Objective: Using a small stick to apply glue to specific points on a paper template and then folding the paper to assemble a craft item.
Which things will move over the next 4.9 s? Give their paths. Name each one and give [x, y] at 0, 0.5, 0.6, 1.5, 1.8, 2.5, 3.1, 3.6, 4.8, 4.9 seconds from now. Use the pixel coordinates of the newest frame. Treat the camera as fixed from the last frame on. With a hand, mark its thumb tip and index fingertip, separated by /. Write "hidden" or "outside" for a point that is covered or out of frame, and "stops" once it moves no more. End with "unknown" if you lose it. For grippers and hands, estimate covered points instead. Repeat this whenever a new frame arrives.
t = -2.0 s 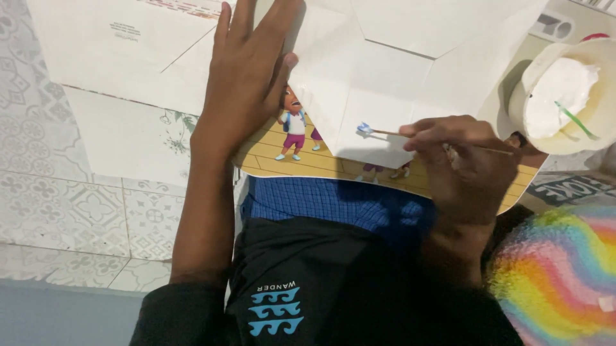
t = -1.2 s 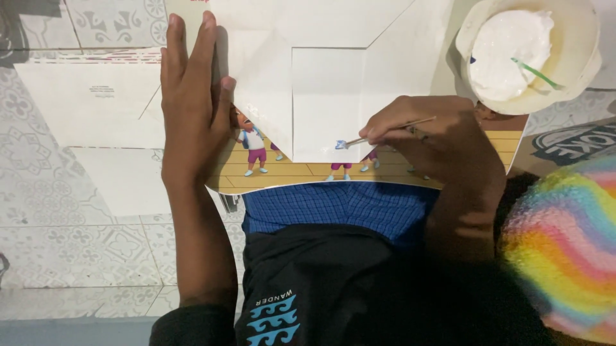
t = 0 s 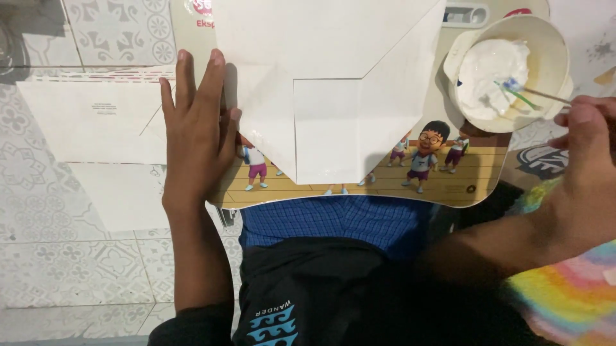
wooden glue stick with blue tip: [555, 98] [547, 105] [533, 101] [500, 117] stops
white floral paper bag: [327, 62] [327, 62] [327, 62] [327, 62] [327, 62] [330, 41] [329, 39] [323, 29] [327, 33] [327, 32]
left hand: [233, 111]/[221, 59] [234, 114]/[220, 67] [235, 114]/[221, 67] [241, 110]/[231, 73] [238, 110]/[231, 70] [265, 141]/[245, 75] [272, 133]/[246, 83] [264, 115]/[239, 87] [255, 128]/[238, 96] [252, 129]/[241, 87]
right hand: [586, 109]/[587, 102] [542, 96]/[563, 98] [533, 95]/[544, 98] [406, 207]/[403, 195] [405, 200]/[379, 183] [402, 186]/[394, 133] [402, 178]/[399, 134] [353, 128]/[352, 96] [308, 164]/[326, 98] [305, 162]/[325, 98]

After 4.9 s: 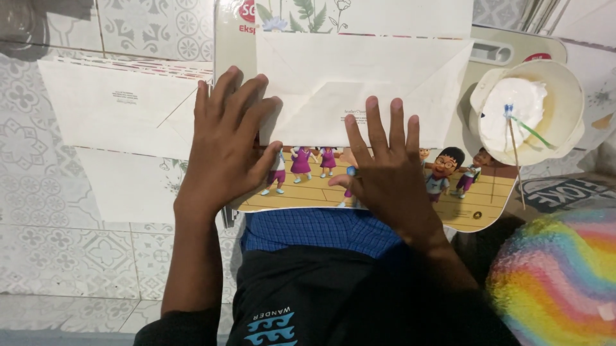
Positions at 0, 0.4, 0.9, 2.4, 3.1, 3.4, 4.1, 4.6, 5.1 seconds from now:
white floral paper bag: [362, 60] [360, 60] [362, 63] [363, 63] [362, 66] [362, 67] [348, 73] [342, 72] [345, 65]
left hand: [279, 144]/[274, 103] [344, 145]/[347, 95] [347, 148]/[344, 95] [340, 161]/[327, 96] [311, 168]/[297, 111] [283, 190]/[267, 137] [319, 151]/[316, 99] [343, 152]/[353, 104] [348, 139]/[352, 90]
right hand: [325, 179]/[349, 119] [327, 179]/[350, 119] [313, 170]/[352, 102] [324, 164]/[366, 93] [293, 174]/[331, 102] [297, 175]/[332, 105] [294, 183]/[332, 115] [319, 177]/[357, 113] [340, 188]/[380, 121]

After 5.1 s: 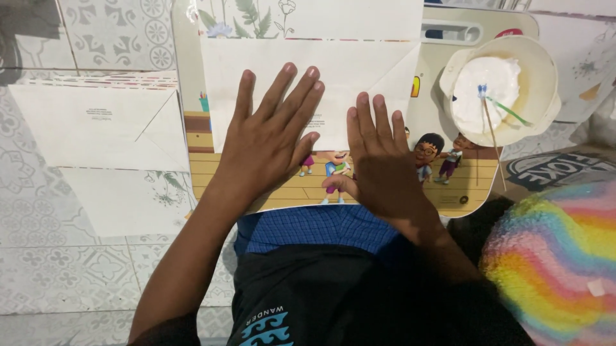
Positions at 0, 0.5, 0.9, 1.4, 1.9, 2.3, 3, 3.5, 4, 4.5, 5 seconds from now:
white floral paper bag: [312, 58] [305, 52] [305, 48] [305, 47] [308, 50] [306, 48] [327, 62] stops
left hand: [319, 133]/[319, 83] [337, 136]/[341, 88] [334, 130]/[340, 85] [334, 131]/[342, 85] [331, 131]/[349, 85] [330, 134]/[346, 82] [333, 144]/[330, 93] [318, 141]/[313, 91] [288, 137]/[289, 88] [310, 138]/[300, 89] [250, 143]/[237, 98]
right hand: [321, 182]/[354, 112] [323, 175]/[350, 109] [337, 190]/[373, 127] [355, 186]/[388, 142] [322, 196]/[358, 131] [349, 195]/[382, 147] [321, 184]/[360, 115] [299, 188]/[329, 107] [299, 182]/[334, 105] [297, 181]/[324, 108] [295, 180]/[324, 108]

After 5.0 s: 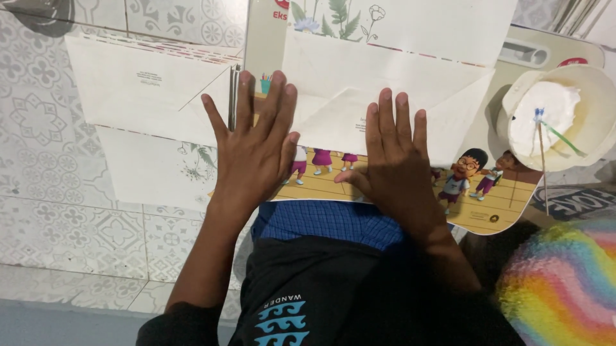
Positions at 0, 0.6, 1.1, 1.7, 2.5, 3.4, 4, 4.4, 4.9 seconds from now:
white floral paper bag: [391, 62] [387, 65] [375, 62] [362, 56] [363, 45] [384, 61] [392, 66] stops
left hand: [295, 132]/[289, 84] [357, 143]/[367, 95] [348, 140]/[356, 90] [375, 149]/[383, 92] [375, 140]/[379, 83] [372, 152]/[379, 99] [356, 142]/[358, 90] [346, 138]/[355, 85] [311, 131]/[309, 85]
right hand: [335, 175]/[372, 107] [331, 177]/[370, 107] [342, 185]/[393, 123] [349, 171]/[400, 106] [373, 170]/[437, 119] [343, 185]/[394, 123] [340, 172]/[389, 104] [351, 173]/[395, 105] [345, 175]/[397, 106]

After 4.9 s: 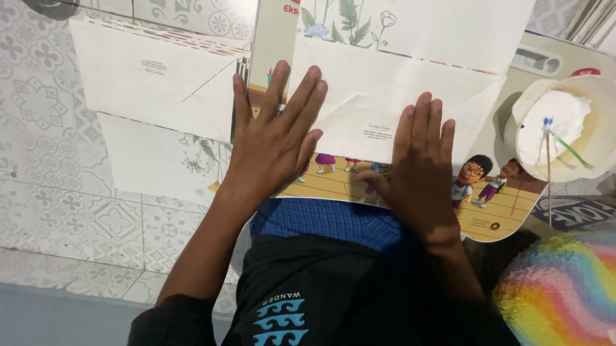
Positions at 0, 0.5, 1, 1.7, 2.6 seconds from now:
white floral paper bag: [401, 67] [399, 70] [398, 70] [395, 73] [382, 73]
left hand: [320, 129]/[321, 82] [322, 148]/[329, 104] [282, 159]/[282, 115] [330, 179]/[320, 120] [358, 141]/[358, 86]
right hand: [352, 175]/[408, 107] [354, 175]/[409, 110] [356, 172]/[409, 109] [341, 188]/[381, 122] [340, 198]/[392, 136]

